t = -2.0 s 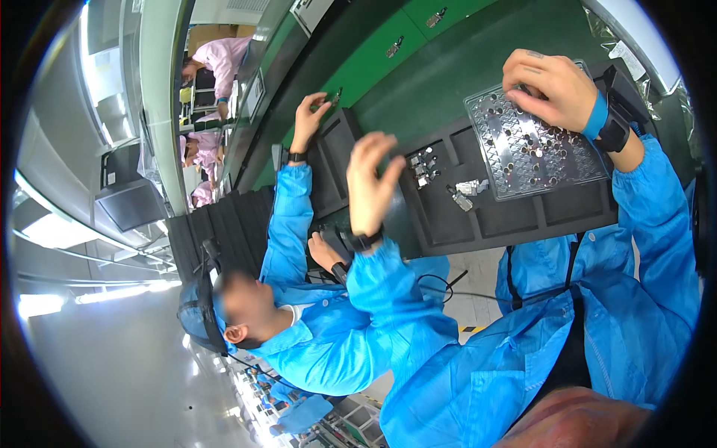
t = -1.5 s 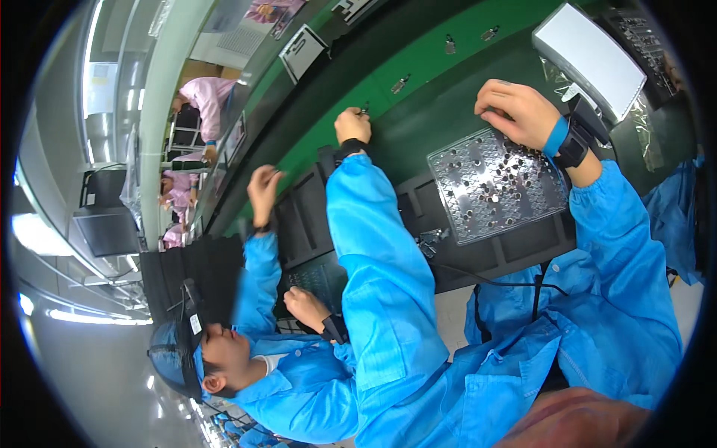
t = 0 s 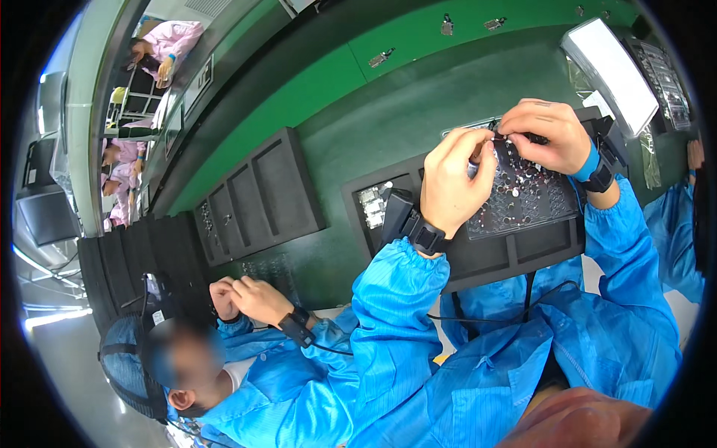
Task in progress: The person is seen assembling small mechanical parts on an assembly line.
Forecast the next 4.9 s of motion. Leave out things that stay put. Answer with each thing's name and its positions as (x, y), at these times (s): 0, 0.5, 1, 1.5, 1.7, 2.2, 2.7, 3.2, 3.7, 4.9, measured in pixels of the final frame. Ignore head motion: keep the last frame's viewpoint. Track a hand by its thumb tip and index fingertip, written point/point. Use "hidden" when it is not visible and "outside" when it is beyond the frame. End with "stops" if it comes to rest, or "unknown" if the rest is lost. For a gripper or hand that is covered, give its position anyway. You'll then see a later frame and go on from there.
small metal and black assembly: (496, 137) (498, 140) (499, 140) (500, 139) (499, 138) (499, 140) (495, 143) (497, 147) (500, 152) (499, 153)
left hand: (487, 143)/(489, 132) (490, 151)/(492, 144) (492, 152)/(491, 146) (495, 153)/(495, 148) (496, 155)/(496, 148) (495, 149)/(495, 147) (494, 154)/(492, 135) (498, 156)/(495, 131) (500, 160)/(502, 136) (498, 162)/(500, 138)
right hand: (516, 137)/(509, 127) (516, 140)/(509, 131) (517, 142)/(509, 132) (526, 140)/(517, 136) (525, 141)/(516, 137) (514, 153)/(510, 143) (527, 139)/(529, 133) (520, 148)/(519, 139) (520, 152)/(516, 153) (521, 153)/(515, 153)

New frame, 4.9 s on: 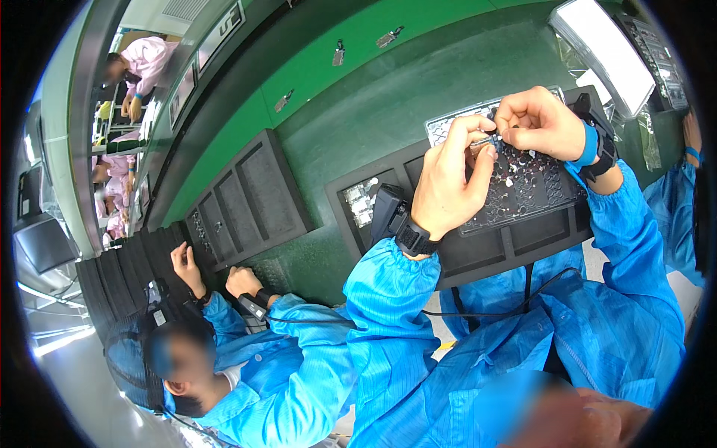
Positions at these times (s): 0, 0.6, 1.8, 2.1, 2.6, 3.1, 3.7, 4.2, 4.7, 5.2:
small metal and black assembly: (486, 141) (486, 143) (474, 138) (398, 146) (371, 231) hidden hidden hidden hidden hidden
small metal and black assembly: (389, 37) (389, 37) (389, 37) (389, 37) (389, 37) (389, 37) (389, 37) (303, 93) (328, 63) (468, 85)
left hand: (486, 150)/(486, 124) (487, 150)/(487, 124) (479, 146)/(480, 116) (387, 167)/(388, 151) (364, 236)/(357, 229) (367, 233)/(364, 223) (319, 187)/(314, 178) (297, 98)/(287, 90) (309, 82)/(305, 79) (397, 104)/(394, 92)
right hand: (510, 139)/(504, 139) (510, 140)/(504, 138) (497, 131)/(497, 130) (501, 101)/(492, 93) (497, 105)/(496, 103) (498, 108)/(492, 104) (472, 120)/(466, 115) (457, 124)/(447, 120) (460, 174)/(451, 155) (470, 149)/(455, 142)

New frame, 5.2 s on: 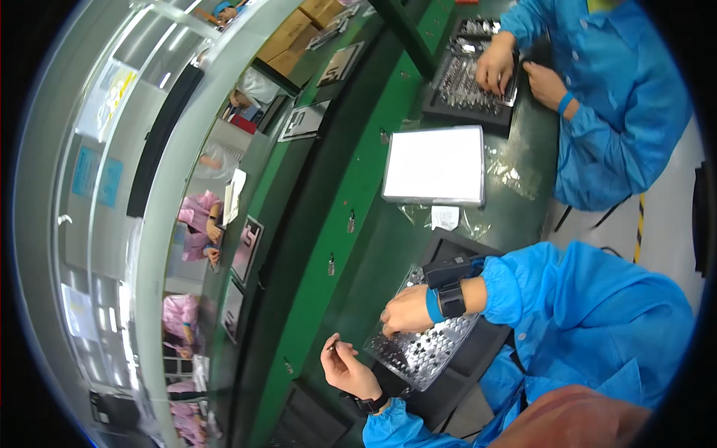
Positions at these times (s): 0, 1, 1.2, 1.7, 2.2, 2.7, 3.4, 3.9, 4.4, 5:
small metal and black assembly: (334, 346) (360, 336) (354, 340) (364, 337) (357, 328) (353, 327) (361, 320) (355, 333) (361, 330) (380, 322)
left hand: (339, 345)/(335, 338) (372, 334)/(362, 325) (365, 337)/(357, 329) (371, 338)/(363, 331) (367, 329)/(356, 321) (359, 328)/(351, 319) (365, 324)/(351, 316) (365, 334)/(351, 325) (368, 331)/(354, 325) (382, 328)/(382, 321)
right hand: (406, 331)/(395, 333) (418, 305)/(419, 304) (411, 308)/(413, 304) (424, 324)/(422, 317) (429, 311)/(427, 307) (427, 311)/(422, 309) (414, 305)/(406, 304) (408, 288)/(403, 291) (420, 307)/(415, 307) (391, 316)/(380, 307)

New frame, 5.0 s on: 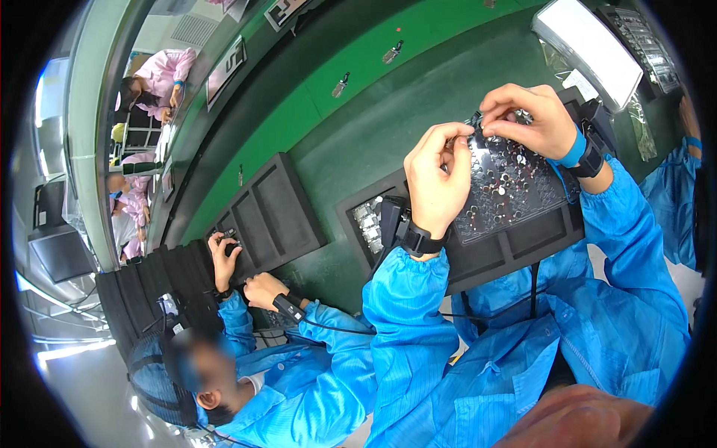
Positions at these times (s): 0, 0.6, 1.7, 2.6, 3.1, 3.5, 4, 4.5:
left hand: (461, 137)/(464, 129) (476, 143)/(475, 138) (375, 125)/(360, 122) (476, 139)/(455, 115) (481, 140)/(468, 121) stops
right hand: (490, 129)/(486, 109) (492, 142)/(494, 125) (515, 114)/(504, 100) (503, 127)/(490, 97) (501, 132)/(492, 103) stops

